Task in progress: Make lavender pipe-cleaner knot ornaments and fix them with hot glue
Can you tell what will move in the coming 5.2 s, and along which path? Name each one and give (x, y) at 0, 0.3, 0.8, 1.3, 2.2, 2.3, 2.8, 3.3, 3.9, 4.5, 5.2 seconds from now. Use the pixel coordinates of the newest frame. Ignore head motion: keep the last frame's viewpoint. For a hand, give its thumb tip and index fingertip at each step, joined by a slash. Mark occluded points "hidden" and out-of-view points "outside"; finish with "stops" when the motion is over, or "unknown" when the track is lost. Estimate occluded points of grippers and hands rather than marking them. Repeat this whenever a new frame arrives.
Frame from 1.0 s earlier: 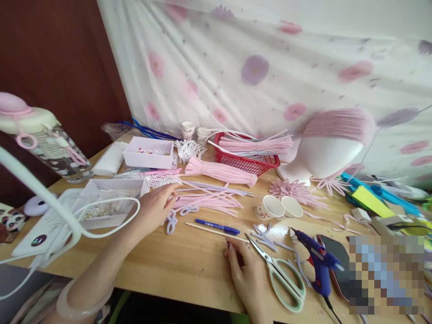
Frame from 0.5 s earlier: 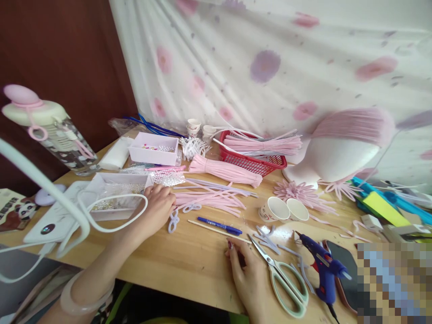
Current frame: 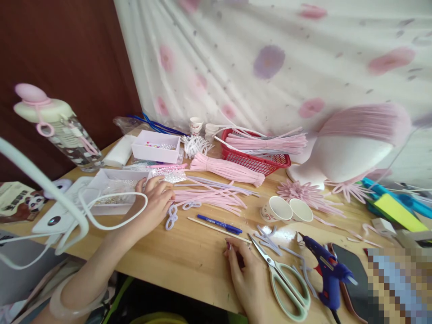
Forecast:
lavender pipe-cleaner knot: (171, 218) (171, 218) (170, 218) (140, 227) (129, 219) stops
lavender pipe-cleaner knot: (191, 205) (191, 205) (191, 205) (191, 205) (147, 226) (142, 228) stops
left hand: (168, 197)/(173, 204) (169, 203)/(172, 207) (159, 212)/(158, 218) (126, 230)/(125, 237) (110, 225)/(115, 223) (111, 227)/(116, 224) (159, 246)/(169, 249) (172, 220)/(179, 218) (186, 200)/(188, 203) (187, 198)/(190, 203) (197, 188)/(196, 191)
right hand: (233, 246)/(226, 244) (231, 249)/(225, 248) (230, 252)/(223, 251) (205, 211)/(204, 204) (168, 225)/(169, 227) (174, 223)/(173, 227) (196, 230)/(206, 242) (214, 239)/(227, 255) (228, 256)/(227, 277) (234, 249)/(228, 268) (233, 240)/(231, 266)

